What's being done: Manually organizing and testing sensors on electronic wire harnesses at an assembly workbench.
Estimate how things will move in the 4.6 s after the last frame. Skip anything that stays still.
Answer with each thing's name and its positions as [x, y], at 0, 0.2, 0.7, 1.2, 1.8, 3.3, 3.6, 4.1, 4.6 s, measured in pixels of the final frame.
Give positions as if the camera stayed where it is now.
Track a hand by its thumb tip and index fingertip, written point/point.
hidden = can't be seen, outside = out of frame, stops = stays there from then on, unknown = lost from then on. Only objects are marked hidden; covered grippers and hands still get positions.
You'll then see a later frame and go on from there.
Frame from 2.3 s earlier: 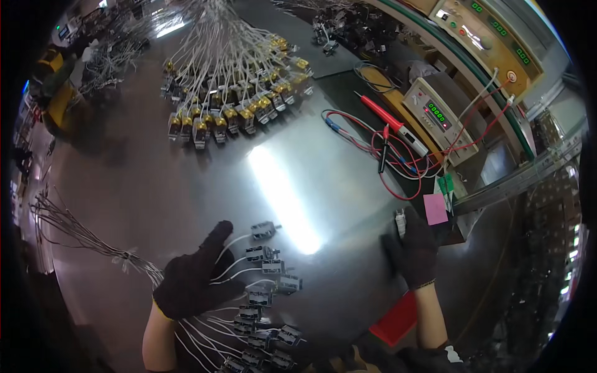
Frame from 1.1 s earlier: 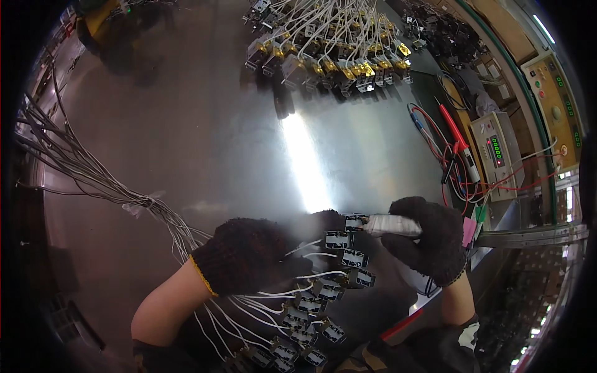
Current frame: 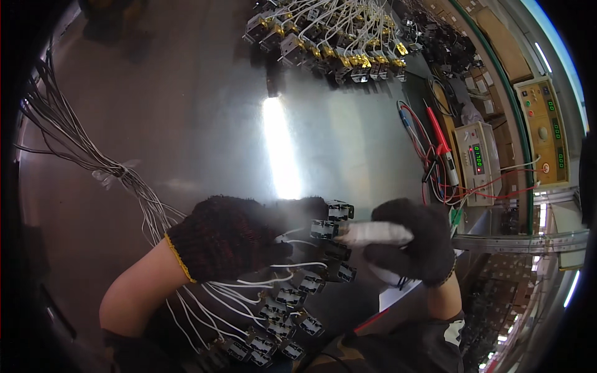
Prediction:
white tape-wrapped test plug: [376, 234] [355, 235] [357, 236] [382, 246] [365, 258] [366, 260] [364, 257] [364, 257] [350, 259]
left hand: [291, 256]/[307, 208] [289, 251]/[316, 200] [288, 257]/[317, 203] [287, 251]/[313, 197] [281, 249]/[311, 198] [251, 277]/[286, 238] [258, 290]/[290, 235] [258, 280]/[289, 234] [277, 282]/[307, 221]
right hand: [362, 250]/[380, 219] [344, 252]/[361, 221] [348, 253]/[364, 218] [366, 262]/[380, 233] [357, 272]/[372, 242] [359, 277]/[374, 246] [359, 271]/[370, 239] [365, 263]/[363, 238] [339, 278]/[349, 242]

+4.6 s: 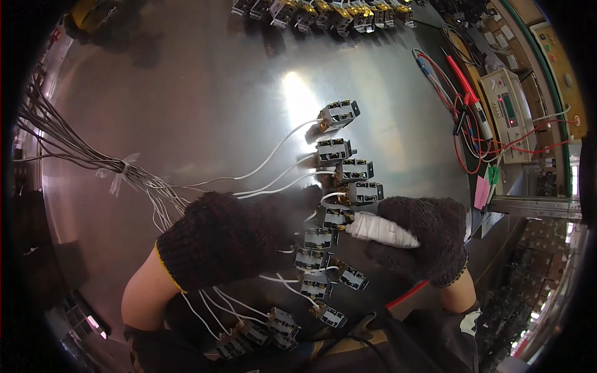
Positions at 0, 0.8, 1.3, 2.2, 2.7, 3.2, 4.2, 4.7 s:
tied bundle of wired sensors: [181, 202] [181, 202] [184, 213] [185, 202] [189, 202] [187, 203] [179, 199] [203, 210]
white tape-wrapped test plug: [382, 230] [372, 253] [360, 237] [345, 251] [347, 247] [334, 245] [388, 270] [402, 237]
left hand: [299, 263]/[326, 190] [308, 267]/[336, 185] [303, 255]/[322, 182] [296, 245]/[312, 172] [301, 242]/[317, 174] [288, 240]/[299, 170] [183, 305]/[179, 269] [286, 268]/[302, 229]
right hand: [371, 253]/[379, 212] [364, 271]/[380, 232] [367, 237]/[357, 212] [335, 273]/[353, 240] [352, 258]/[352, 222] [339, 255]/[351, 230] [370, 293]/[385, 264] [398, 255]/[406, 222]

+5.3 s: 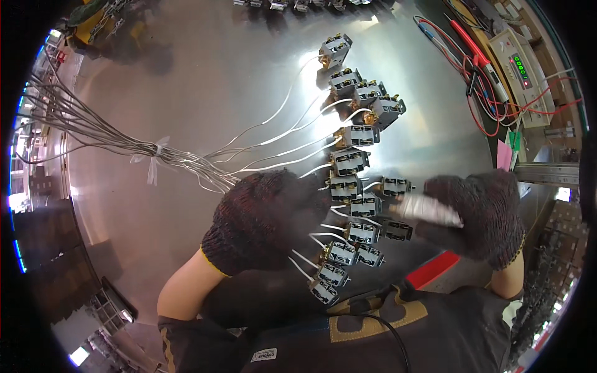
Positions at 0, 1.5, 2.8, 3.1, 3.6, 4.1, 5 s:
tied bundle of wired sensors: [218, 175] [218, 173] [203, 179] [207, 178] [205, 179] [217, 154] [226, 149]
white tape-wrapped test plug: [427, 210] [405, 223] [395, 223] [392, 224] [380, 229] [396, 196] [376, 155]
left hand: [310, 239]/[320, 200] [307, 241]/[315, 203] [290, 218]/[291, 182] [299, 217]/[305, 183] [296, 221]/[301, 191] [304, 190]/[315, 149] [310, 154]/[300, 129]
right hand: [428, 231]/[435, 190] [408, 239]/[406, 211] [390, 256]/[400, 208] [391, 245]/[402, 201] [404, 221]/[379, 198] [393, 211]/[406, 185] [365, 170]/[377, 145]

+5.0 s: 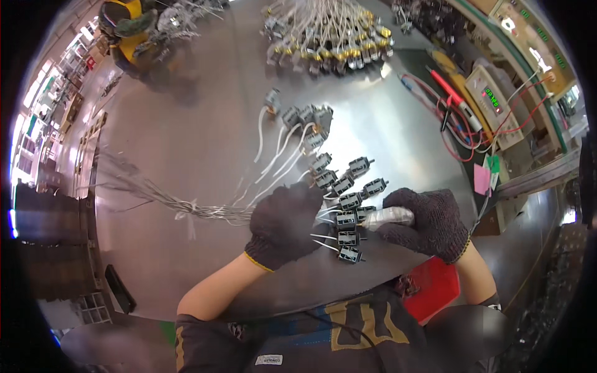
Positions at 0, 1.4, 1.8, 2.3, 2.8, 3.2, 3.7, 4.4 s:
tied bundle of wired sensors: [243, 214] [222, 264] [229, 244] [264, 193] [266, 192] [263, 201] [256, 220] [255, 224]
white tape-wrapped test plug: [388, 218] [397, 287] [394, 243] [377, 196] [369, 195] [366, 209] [368, 221] [374, 226]
left hand: [324, 222]/[314, 198] [327, 279]/[323, 238] [337, 247]/[323, 210] [334, 189]/[332, 165] [335, 191]/[326, 166] [331, 203]/[322, 174] [330, 216]/[323, 185] [328, 216]/[323, 197]
right hand: [378, 233]/[388, 208] [423, 276]/[396, 261] [400, 258]/[398, 223] [375, 207]/[384, 186] [365, 206]/[374, 187] [363, 216]/[369, 197] [366, 233]/[375, 212] [378, 236]/[376, 213]

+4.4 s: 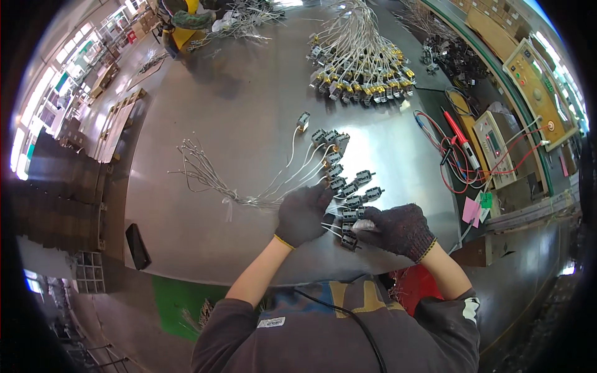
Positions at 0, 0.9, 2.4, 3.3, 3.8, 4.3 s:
tied bundle of wired sensors: [271, 202] [265, 198] [279, 217] [267, 217] [271, 220] [281, 219]
white tape-wrapped test plug: [365, 226] [353, 224] [380, 257] [364, 257] [368, 257] [419, 189]
left hand: [330, 210]/[329, 193] [321, 204]/[322, 185] [350, 232]/[345, 201] [337, 234]/[329, 203] [341, 234]/[335, 208] [220, 222]/[202, 207]
right hand: [366, 234]/[369, 216] [350, 229]/[361, 216] [377, 267]/[392, 252] [360, 269]/[373, 255] [367, 270]/[379, 254] [426, 206]/[437, 187]

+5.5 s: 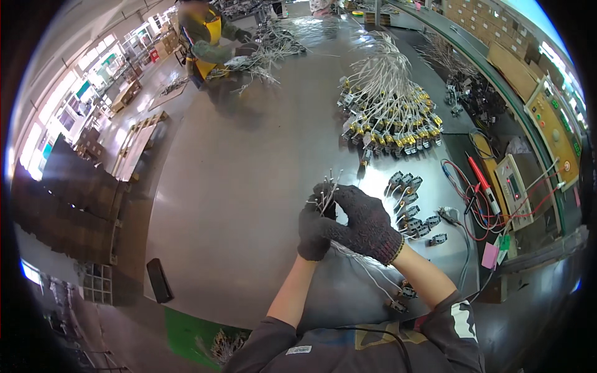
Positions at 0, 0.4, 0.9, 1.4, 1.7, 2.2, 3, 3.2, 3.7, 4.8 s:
left hand: [323, 199]/[326, 188] [331, 207]/[344, 191] [338, 205]/[349, 197] [347, 210]/[352, 211] [349, 210]/[354, 211] [343, 203]/[349, 212] [325, 204]/[316, 188] [329, 204]/[323, 193] [350, 198]/[349, 186] [348, 201]/[339, 181]
right hand: [320, 226]/[324, 189] [332, 212]/[329, 193] [339, 207]/[335, 186] [340, 211]/[343, 156] [345, 215]/[352, 151] [358, 189]/[349, 149] [401, 211]/[398, 200] [376, 204]/[371, 185] [345, 183]/[344, 164] [357, 197]/[350, 190]

